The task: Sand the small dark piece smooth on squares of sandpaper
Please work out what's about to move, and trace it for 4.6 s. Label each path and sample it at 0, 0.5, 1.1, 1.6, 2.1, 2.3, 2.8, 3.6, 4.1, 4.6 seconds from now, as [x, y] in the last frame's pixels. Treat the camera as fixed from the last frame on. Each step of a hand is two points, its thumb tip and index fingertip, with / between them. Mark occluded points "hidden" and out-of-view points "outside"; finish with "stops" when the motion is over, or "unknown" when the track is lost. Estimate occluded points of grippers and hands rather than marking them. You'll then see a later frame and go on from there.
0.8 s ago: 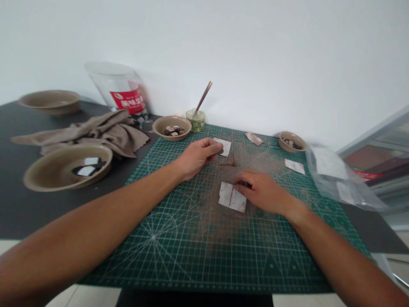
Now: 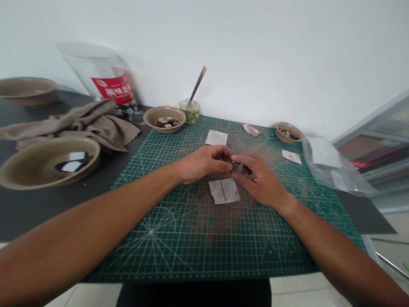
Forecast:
creased pale sandpaper square: [225, 191] [225, 191] [225, 191] [225, 191] [225, 191] [225, 191] [220, 190] [230, 190] [230, 190] [233, 192]
small dark flat piece: [236, 165] [239, 165] [246, 169] [241, 164] [240, 163] [238, 169] [239, 170] [241, 172] [242, 171] [250, 166]
left hand: [234, 170]/[236, 163] [238, 168]/[236, 163] [244, 168]/[236, 170] [250, 172]/[241, 167] [249, 172]/[241, 164] [235, 151]/[235, 154] [221, 139]/[223, 143] [244, 177]/[240, 172] [243, 166]/[240, 171] [233, 202]/[242, 185]
right hand: [235, 176]/[231, 160] [238, 174]/[239, 163] [238, 175]/[238, 164] [239, 170]/[239, 161] [239, 168]/[238, 161] [235, 176]/[236, 168] [228, 200]/[225, 194] [238, 182]/[240, 174] [241, 179]/[242, 168] [246, 176]/[252, 164]

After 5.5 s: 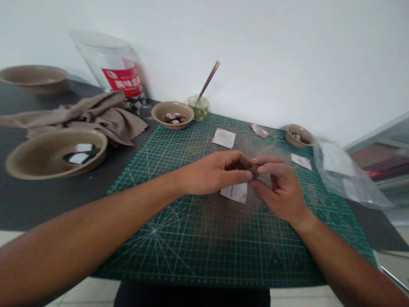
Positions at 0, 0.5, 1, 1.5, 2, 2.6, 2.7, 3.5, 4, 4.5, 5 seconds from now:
creased pale sandpaper square: [235, 192] [235, 192] [236, 191] [233, 184] [230, 182] [229, 183] [228, 183] [230, 184] [233, 184] [229, 183] [229, 185]
small dark flat piece: [254, 171] [257, 174] [260, 174] [240, 180] [234, 184] [233, 182] [232, 182] [234, 179] [239, 186] [234, 184] [232, 177]
left hand: [253, 177]/[254, 176] [258, 173]/[254, 182] [234, 188]/[248, 188] [229, 191]/[231, 181] [226, 186]/[223, 181] [225, 188]/[224, 179] [225, 188]/[224, 179] [225, 187]/[226, 179] [225, 189]/[224, 180] [226, 189]/[225, 177] [224, 190]/[227, 176]
right hand: [252, 182]/[259, 174] [251, 182]/[257, 172] [258, 183]/[261, 167] [240, 188]/[237, 181] [235, 189]/[229, 185] [234, 188]/[232, 189] [234, 186]/[231, 187] [237, 185]/[237, 188] [239, 190]/[239, 193] [235, 188]/[237, 192] [235, 184]/[237, 186]

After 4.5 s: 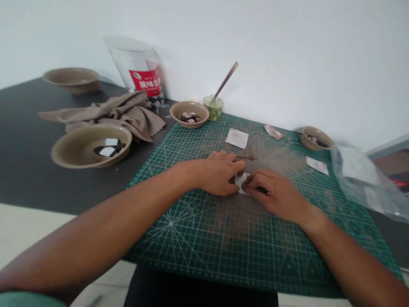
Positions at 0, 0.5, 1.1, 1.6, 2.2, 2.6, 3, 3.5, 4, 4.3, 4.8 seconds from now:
small dark flat piece: [246, 183] [244, 176] [243, 184] [250, 176] [251, 173] [251, 179] [245, 185] [253, 181] [252, 179] [243, 181] [249, 178]
right hand: [247, 188]/[249, 192] [247, 184]/[249, 186] [244, 189]/[245, 192] [248, 183]/[250, 186] [252, 181]/[252, 185] [249, 185]/[250, 189] [246, 188]/[247, 191] [254, 188]/[254, 191] [254, 184]/[253, 187] [249, 188]/[246, 191] [249, 188]/[250, 192]

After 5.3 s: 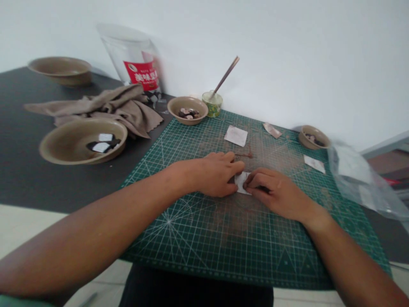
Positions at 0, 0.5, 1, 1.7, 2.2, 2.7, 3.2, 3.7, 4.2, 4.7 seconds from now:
small dark flat piece: [247, 183] [245, 185] [250, 176] [251, 181] [246, 178] [255, 180] [246, 185] [250, 171] [256, 183] [246, 181]
right hand: [249, 191]/[249, 195] [248, 191]/[247, 195] [251, 184]/[249, 187] [251, 187]/[250, 191] [250, 184]/[250, 187] [254, 189]/[254, 192] [250, 188]/[249, 192] [253, 179]/[254, 183] [255, 187]/[255, 191] [250, 185]/[248, 188]

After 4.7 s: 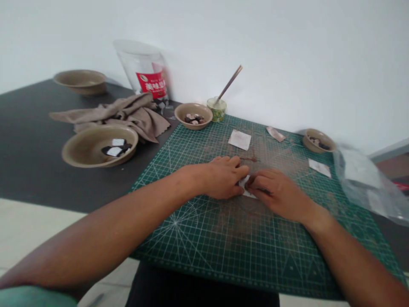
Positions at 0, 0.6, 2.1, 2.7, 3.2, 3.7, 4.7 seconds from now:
small dark flat piece: [249, 183] [259, 189] [252, 189] [258, 176] [251, 189] [253, 173] [250, 178]
right hand: [253, 187]/[251, 191] [257, 192]/[257, 197] [254, 192]/[253, 196] [257, 184]/[258, 188] [251, 191]/[252, 195] [255, 181]/[257, 185] [254, 183]/[255, 187]

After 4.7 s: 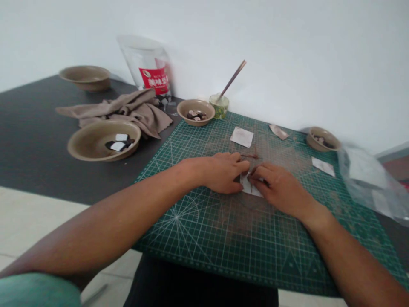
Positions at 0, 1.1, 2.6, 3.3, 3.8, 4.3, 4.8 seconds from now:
small dark flat piece: [252, 177] [259, 176] [262, 190] [262, 185] [249, 183] [259, 177] [256, 184]
right hand: [256, 182]/[257, 186] [258, 183]/[260, 188] [260, 192]/[260, 196] [259, 190]/[259, 195] [255, 188]/[255, 191] [258, 183]/[259, 186] [258, 189]/[260, 190]

